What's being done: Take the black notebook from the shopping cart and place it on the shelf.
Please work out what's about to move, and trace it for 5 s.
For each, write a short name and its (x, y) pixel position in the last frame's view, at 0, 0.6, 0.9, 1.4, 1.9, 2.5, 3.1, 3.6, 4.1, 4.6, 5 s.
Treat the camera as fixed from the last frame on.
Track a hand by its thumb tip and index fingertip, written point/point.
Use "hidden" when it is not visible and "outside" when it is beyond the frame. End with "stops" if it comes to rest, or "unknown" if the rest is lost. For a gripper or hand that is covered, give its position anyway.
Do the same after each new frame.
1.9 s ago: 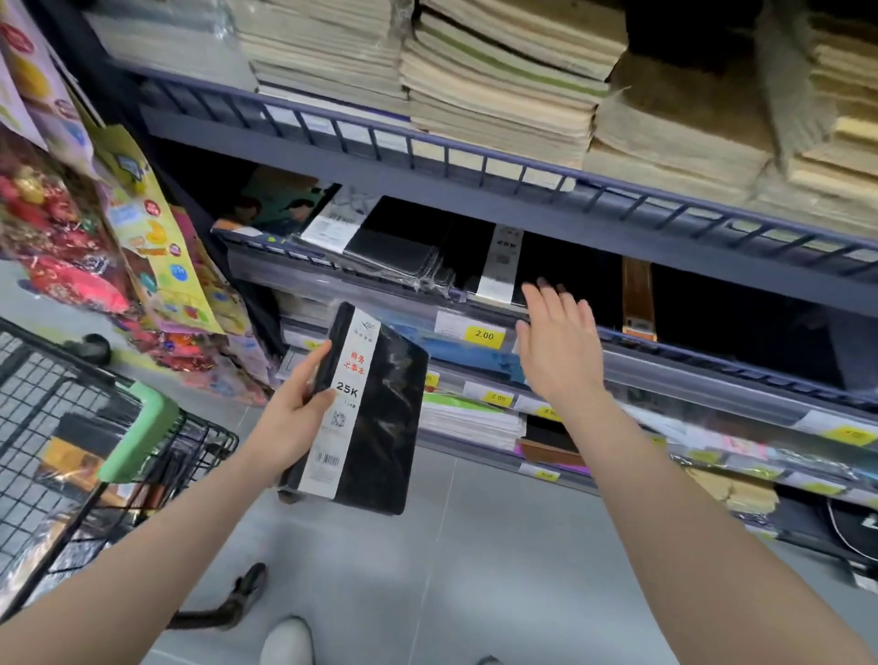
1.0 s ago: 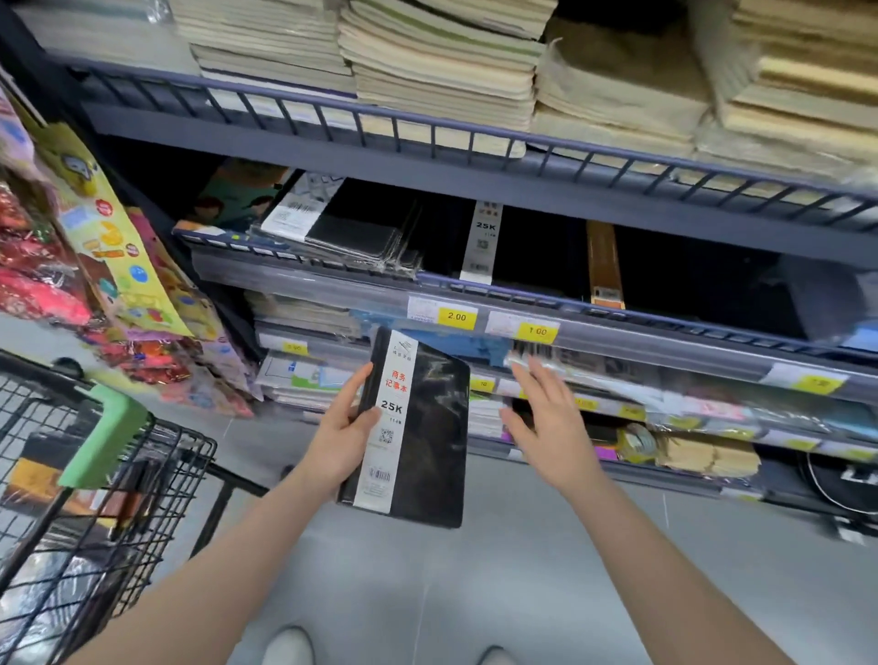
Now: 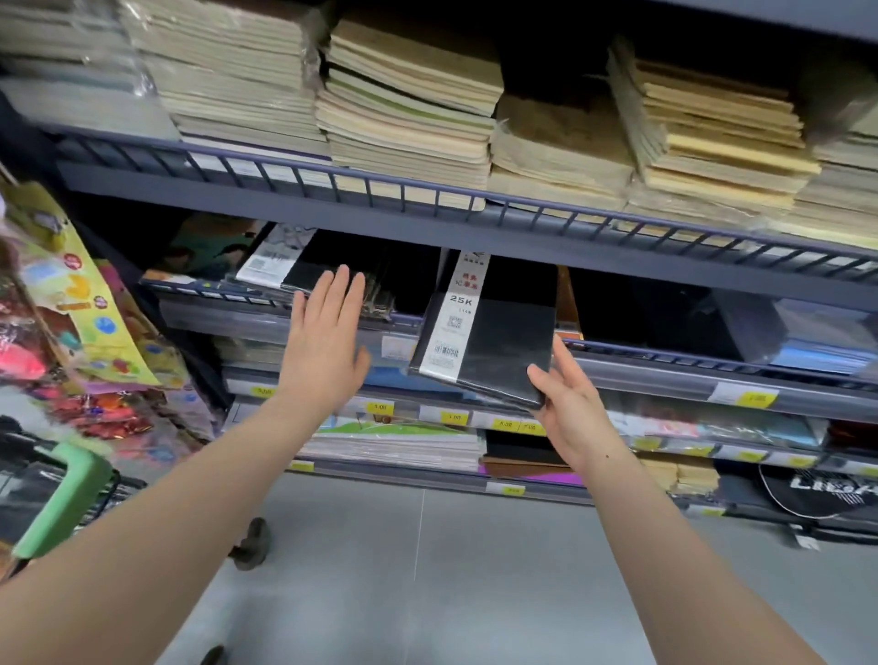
black notebook with white band: (490, 326) (489, 291) stops
left hand: (362, 345)/(354, 276) (354, 349)/(355, 283) (356, 346)/(356, 281) (374, 327)/(360, 261) (337, 314)/(344, 219) unknown
right hand: (526, 371)/(546, 335) (512, 336)/(514, 304) (525, 324)/(509, 297) (515, 354)/(507, 315) (574, 349)/(571, 280) unknown

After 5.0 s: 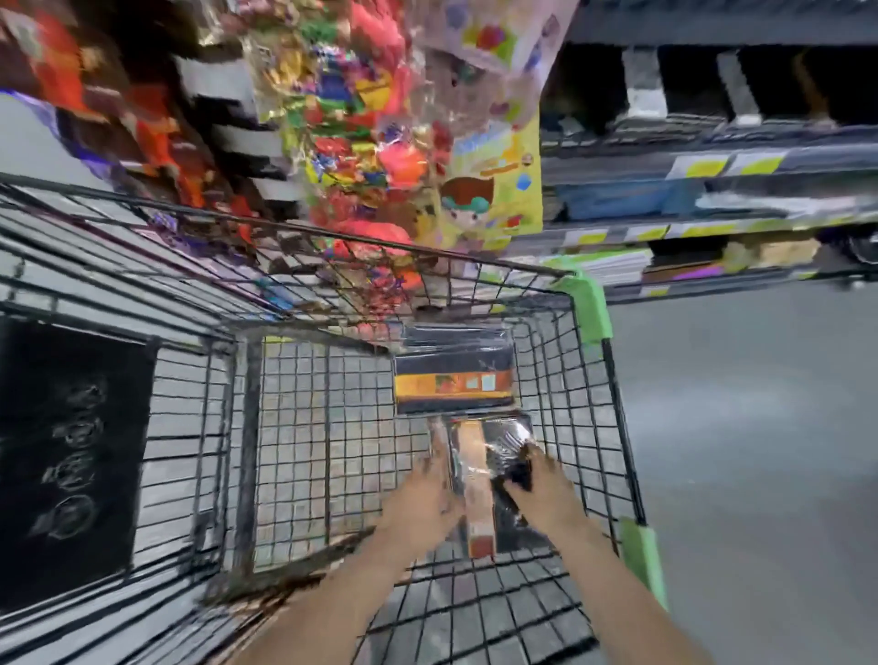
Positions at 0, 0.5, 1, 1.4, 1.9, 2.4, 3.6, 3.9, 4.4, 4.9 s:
large black notebook with orange band: (497, 483) (476, 470) (350, 423) (354, 433) (340, 509) (478, 620) outside outside outside outside
small black notebook with orange band: (454, 380) (454, 380) (443, 380) (444, 390) (528, 447) (711, 581) outside outside outside outside
left hand: (468, 486)/(440, 439) (449, 471)/(437, 424) (321, 431)/(304, 391) (326, 435)/(310, 392) (296, 502)/(266, 436) (459, 595)/(455, 506) outside outside outside outside
right hand: (502, 479)/(525, 447) (496, 473)/(507, 423) (469, 383)/(472, 334) (487, 389)/(481, 369) (578, 483)/(573, 451) (779, 641)/(760, 611) outside outside outside outside

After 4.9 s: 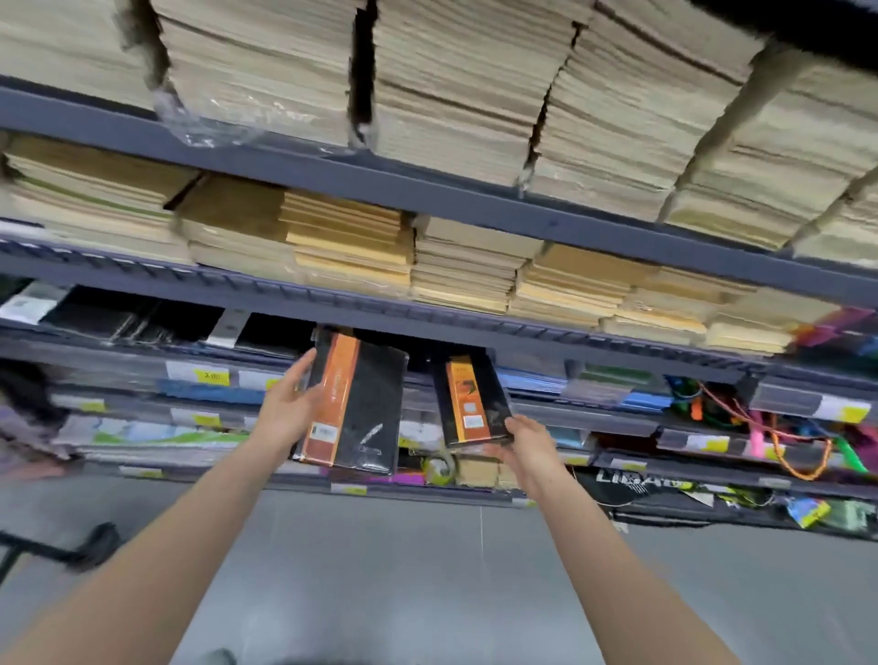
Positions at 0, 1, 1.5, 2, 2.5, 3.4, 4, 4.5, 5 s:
large black notebook with orange band: (353, 403) (342, 405) (358, 389) (370, 355) (365, 342) stops
small black notebook with orange band: (473, 399) (450, 358) (446, 352) stops
left hand: (324, 384)/(317, 349) (311, 385)/(311, 353) (326, 373)/(319, 345) (288, 377)/(290, 338) (293, 388)/(290, 336) (282, 384)/(283, 336) (214, 411)/(226, 332) outside outside
right hand: (503, 423)/(501, 418) (422, 391)/(432, 369) (402, 404)/(402, 385) (394, 376)/(406, 358) (380, 355)/(392, 341) (366, 393)/(380, 362) (320, 413)/(368, 344) (125, 606)/(211, 472) outside

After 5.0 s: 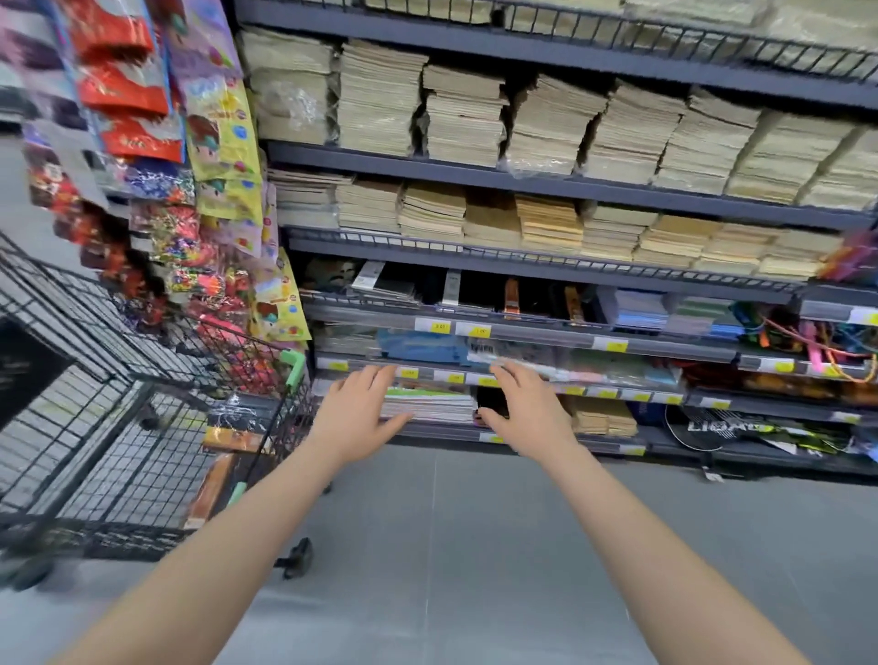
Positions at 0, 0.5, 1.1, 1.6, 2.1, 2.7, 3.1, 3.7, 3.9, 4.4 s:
large black notebook with orange band: hidden hidden (218, 492) (218, 492) (222, 486) (172, 426) (169, 434) (119, 417) (106, 407) (200, 401)
small black notebook with orange band: (236, 432) (236, 432) (236, 432) (236, 432) (236, 432) (236, 432) (235, 427) (205, 391) (197, 408) (291, 432)
left hand: (411, 410)/(393, 371) (207, 488)/(207, 438) (119, 482)/(123, 449) (159, 441)/(167, 417) (206, 489)/(214, 469) (154, 429)/(161, 396) (148, 436)/(153, 406) (101, 417)/(108, 384) (94, 403)/(104, 368) (185, 392)/(198, 357)
right hand: (480, 404)/(493, 361) (281, 490)/(308, 444) (161, 482)/(190, 445) (201, 457)/(226, 433) (234, 485)/(257, 468) (228, 422)/(241, 405) (249, 433)/(266, 414) (224, 405)/(236, 399) (223, 416)/(235, 402) (319, 447)/(332, 428)

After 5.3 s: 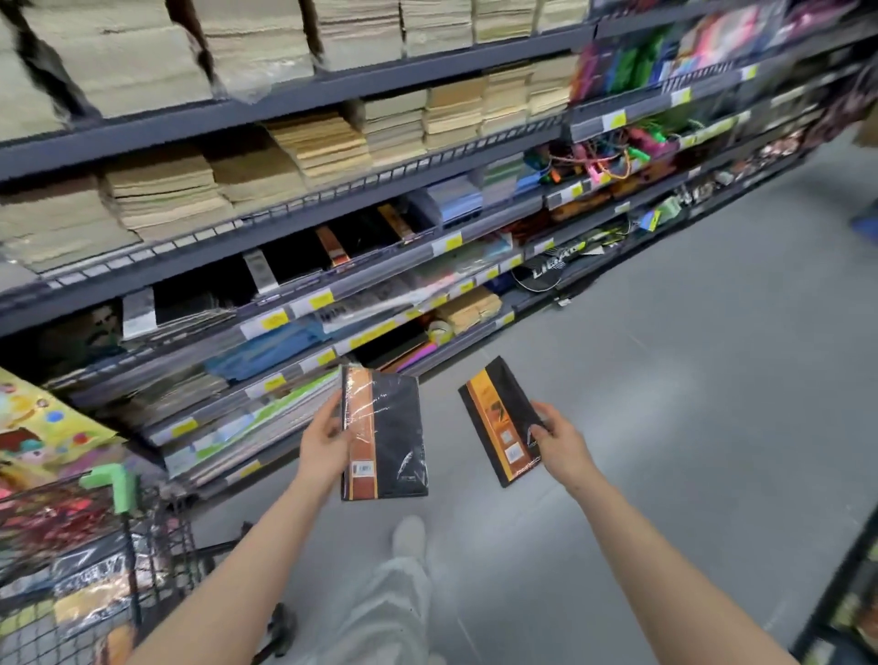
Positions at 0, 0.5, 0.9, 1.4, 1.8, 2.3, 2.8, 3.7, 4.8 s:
large black notebook with orange band: (384, 433) (417, 320) (392, 275) (381, 256) (372, 268) (366, 270) (367, 271) (357, 238) (358, 235)
small black notebook with orange band: (503, 421) (498, 318) (470, 255) (442, 227) (417, 227) (411, 221) stops
left hand: (356, 429)/(341, 390) (401, 309)/(387, 289) (374, 272)/(358, 246) (361, 262)/(336, 247) (354, 276)/(333, 261) (347, 275)/(329, 259) (347, 278)/(328, 262) (328, 250)/(325, 261) (358, 259)/(339, 251)
right hand: (537, 424)/(527, 404) (523, 315)/(516, 306) (494, 248)/(485, 242) (465, 216)/(456, 215) (431, 220)/(431, 217) (420, 240)/(413, 233) (416, 234)/(410, 233) (375, 235)/(376, 226) (393, 250)/(385, 233)

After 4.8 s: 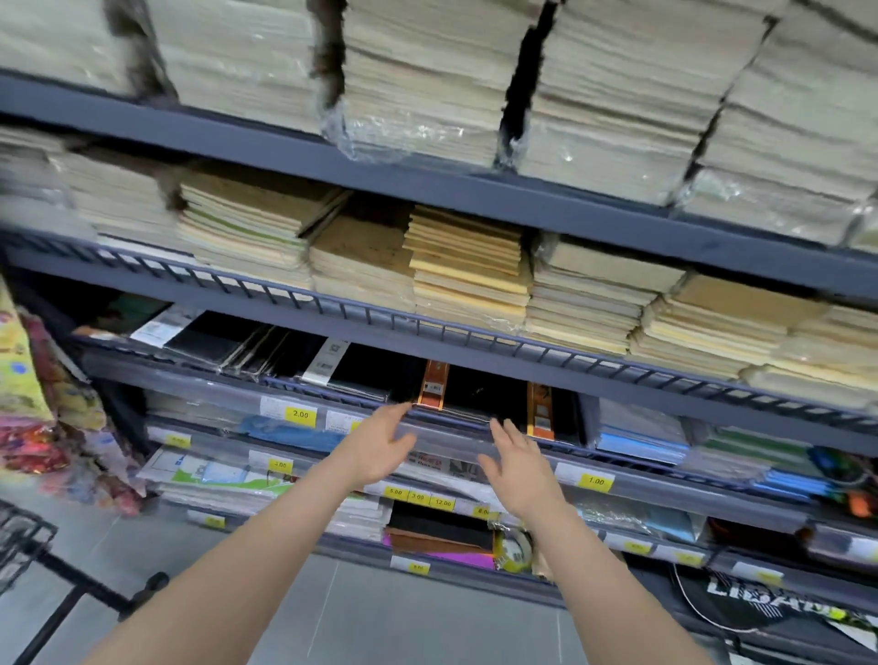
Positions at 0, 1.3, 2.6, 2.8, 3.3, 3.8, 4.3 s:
left hand: (417, 427)/(411, 396) outside/(56, 530) outside outside outside outside outside
right hand: (480, 448)/(492, 412) outside/(349, 589) outside outside outside outside outside

